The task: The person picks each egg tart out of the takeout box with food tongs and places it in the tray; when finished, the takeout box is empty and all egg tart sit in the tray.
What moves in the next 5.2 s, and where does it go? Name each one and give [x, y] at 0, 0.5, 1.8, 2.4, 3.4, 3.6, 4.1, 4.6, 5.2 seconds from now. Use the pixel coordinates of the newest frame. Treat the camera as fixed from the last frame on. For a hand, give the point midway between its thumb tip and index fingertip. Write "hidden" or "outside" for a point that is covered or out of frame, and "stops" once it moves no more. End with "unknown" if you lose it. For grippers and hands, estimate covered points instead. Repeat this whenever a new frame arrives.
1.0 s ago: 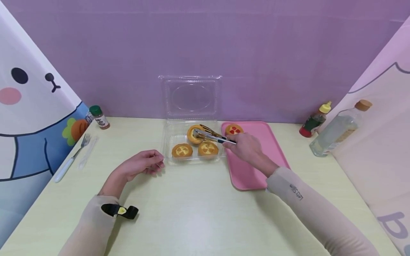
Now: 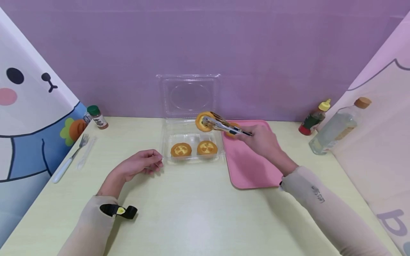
metal food tongs: [226, 126] [248, 120] [271, 134] [270, 134] [271, 132] [275, 132] [273, 127] [248, 129] [220, 140]
egg tart with dark berries: [205, 122] [227, 113] [255, 131] stops
right hand: [233, 135] [259, 128] [282, 145] [281, 144] [282, 143] [283, 142] [280, 136] [258, 135] [228, 145]

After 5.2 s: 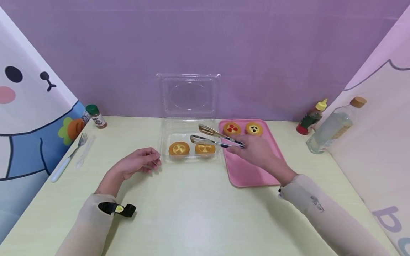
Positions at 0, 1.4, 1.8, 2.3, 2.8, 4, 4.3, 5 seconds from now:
metal food tongs: [217, 139] [200, 145] [198, 146] [198, 147] [199, 145] [230, 132] [245, 132] [261, 140]
egg tart with yellow fruit: [179, 149] [179, 147] [179, 148] [178, 148] [179, 146] [207, 129] [221, 126] [240, 135]
right hand: [226, 143] [209, 148] [206, 149] [207, 149] [208, 149] [242, 139] [257, 140] [274, 148]

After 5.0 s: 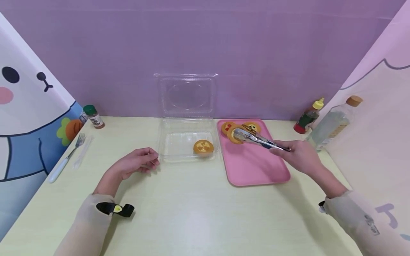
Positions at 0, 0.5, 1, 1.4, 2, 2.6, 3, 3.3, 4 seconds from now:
metal food tongs: [259, 139] [257, 146] [254, 147] [253, 147] [259, 140] [229, 138] [223, 141] [221, 138] [219, 136]
egg tart with yellow fruit: [238, 134] [237, 144] stops
right hand: [272, 147] [269, 155] [265, 156] [264, 156] [269, 147] [240, 141] [229, 144] [229, 142] [228, 140]

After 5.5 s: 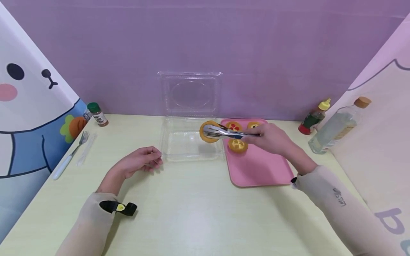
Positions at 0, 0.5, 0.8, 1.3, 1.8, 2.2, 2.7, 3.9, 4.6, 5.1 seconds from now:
metal food tongs: [229, 132] [256, 133] [271, 138] [277, 146] [276, 149] [277, 146] [279, 144] [283, 143] [299, 139] [297, 143]
egg tart with yellow fruit: [210, 132] [236, 129] [252, 133] [260, 143] [259, 146] [260, 145] stops
right hand: [242, 139] [271, 140] [285, 146] [292, 154] [290, 157] [290, 154] [291, 153] [294, 151] [310, 148] [308, 152]

